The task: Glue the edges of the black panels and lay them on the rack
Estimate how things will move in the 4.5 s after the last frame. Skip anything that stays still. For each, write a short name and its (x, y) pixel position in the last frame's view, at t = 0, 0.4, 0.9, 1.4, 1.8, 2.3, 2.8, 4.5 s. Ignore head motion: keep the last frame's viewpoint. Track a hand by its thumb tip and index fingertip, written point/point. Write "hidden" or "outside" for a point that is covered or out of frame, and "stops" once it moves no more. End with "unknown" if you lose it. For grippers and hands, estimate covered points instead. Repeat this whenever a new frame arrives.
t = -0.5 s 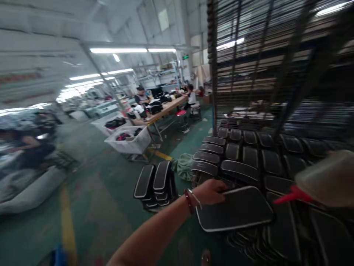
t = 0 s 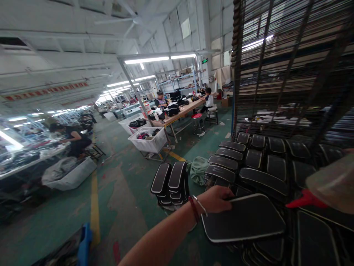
glue bottle with red nozzle: hidden hidden outside outside outside outside outside (328, 234)
black panel with white edging: (243, 218) (233, 211) (248, 209) (253, 214) (257, 217) (255, 216) (248, 211) hidden
left hand: (229, 212)/(236, 207) (235, 207)/(238, 204) (250, 199)/(248, 197) unknown

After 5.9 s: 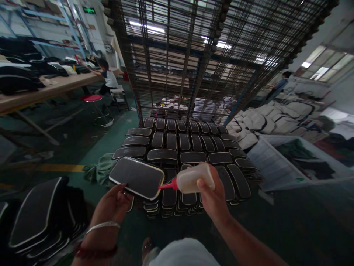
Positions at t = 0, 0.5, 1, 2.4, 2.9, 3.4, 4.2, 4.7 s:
glue bottle with red nozzle: (192, 180) (185, 184) (168, 193) (177, 190) (190, 146) (194, 146) (189, 169) (184, 194)
black panel with white edging: (137, 178) (133, 174) (150, 176) (144, 198) (136, 206) (139, 203) stops
left hand: (130, 187)/(123, 178) (130, 187)/(121, 182) (163, 181)/(164, 176) (137, 200)/(137, 189) (131, 197)/(139, 174) (134, 193)/(140, 171) (137, 191)/(143, 170) (140, 191)/(140, 180)
right hand: (198, 179)/(200, 165) (194, 178)/(193, 169) (182, 183)/(171, 183) (177, 175)/(171, 174) (193, 140)/(192, 134) (198, 141)/(198, 138) (194, 163)/(193, 158) (190, 196)/(189, 174)

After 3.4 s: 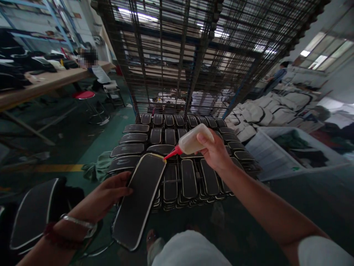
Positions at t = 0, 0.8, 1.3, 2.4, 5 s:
glue bottle with red nozzle: (194, 141) (189, 165) (185, 190) (179, 187) (262, 181)
black panel with white edging: (139, 200) (141, 200) (140, 199) (140, 200) (170, 178)
left hand: (133, 191)/(138, 168) (137, 189)/(141, 168) (139, 189)/(139, 178) (138, 191)/(139, 181) (164, 175)/(160, 172)
right hand: (198, 135)/(197, 132) (194, 159)/(193, 153) (191, 192)/(189, 169) (184, 175)/(181, 173) (265, 178)/(272, 176)

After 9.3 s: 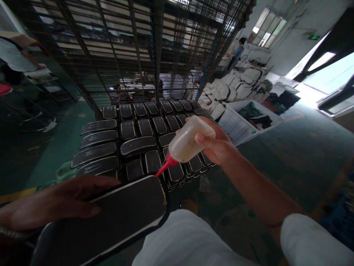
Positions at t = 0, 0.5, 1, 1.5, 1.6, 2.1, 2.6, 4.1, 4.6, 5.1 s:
glue bottle with red nozzle: (189, 141) (194, 150) (201, 142) (196, 141) (195, 142) (186, 160) (177, 183) (182, 166) (163, 190) (147, 197)
black panel with white edging: hidden hidden hidden (123, 201) (123, 201) (126, 200) (125, 197) hidden (113, 191) (120, 191)
right hand: (195, 137)/(190, 123) (203, 148)/(192, 128) (209, 138)/(203, 127) (203, 135)/(203, 132) (202, 137)/(202, 133) (192, 155)/(192, 147) (182, 180)/(180, 161) (187, 167)/(188, 150) (163, 185)/(160, 183) (148, 189)/(144, 189)

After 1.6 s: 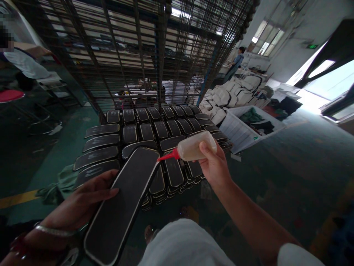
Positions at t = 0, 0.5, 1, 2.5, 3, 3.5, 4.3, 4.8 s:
glue bottle with red nozzle: (194, 147) (185, 164) (175, 187) (181, 170) (163, 195) (146, 202) (154, 187) (177, 131)
black panel with white edging: (122, 204) (125, 203) (125, 200) hidden (113, 194) (120, 194) (120, 199) (121, 204)
left hand: (125, 193)/(128, 170) (125, 192)/(126, 175) (124, 193)/(121, 178) unknown
right hand: (200, 142)/(201, 138) (191, 159)/(191, 152) (180, 184)/(179, 165) (186, 172)/(187, 155) (163, 189)/(160, 187) (147, 193)/(144, 194) (152, 173)/(147, 177) (182, 122)/(178, 121)

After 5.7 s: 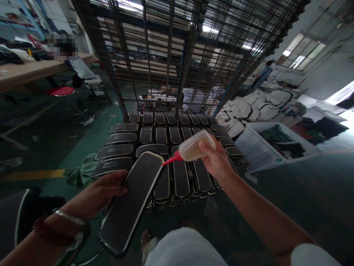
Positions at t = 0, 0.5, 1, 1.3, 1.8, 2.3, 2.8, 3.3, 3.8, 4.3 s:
glue bottle with red nozzle: (194, 147) (193, 153) (187, 172) (184, 184) (181, 198) (177, 171) (172, 178) (176, 174) (231, 169) (239, 180)
black panel with white edging: (133, 202) (136, 203) (137, 202) (136, 199) (133, 191) (140, 184) (145, 195) (119, 200) (133, 189) hidden
left hand: (126, 192)/(136, 169) (135, 192)/(138, 180) (137, 192)/(137, 180) (137, 190)/(137, 178) (131, 183)/(133, 172) (135, 183)/(133, 173) (138, 190)/(139, 180) (112, 200)/(111, 188) (131, 189)/(127, 182) unknown
right hand: (199, 140)/(199, 137) (199, 148)/(199, 145) (193, 168)/(193, 158) (189, 182)/(189, 165) (188, 196)/(187, 174) (183, 165)/(181, 164) (172, 179)/(174, 160) (185, 163)/(180, 167) (235, 164)/(234, 163) (243, 175)/(242, 175)

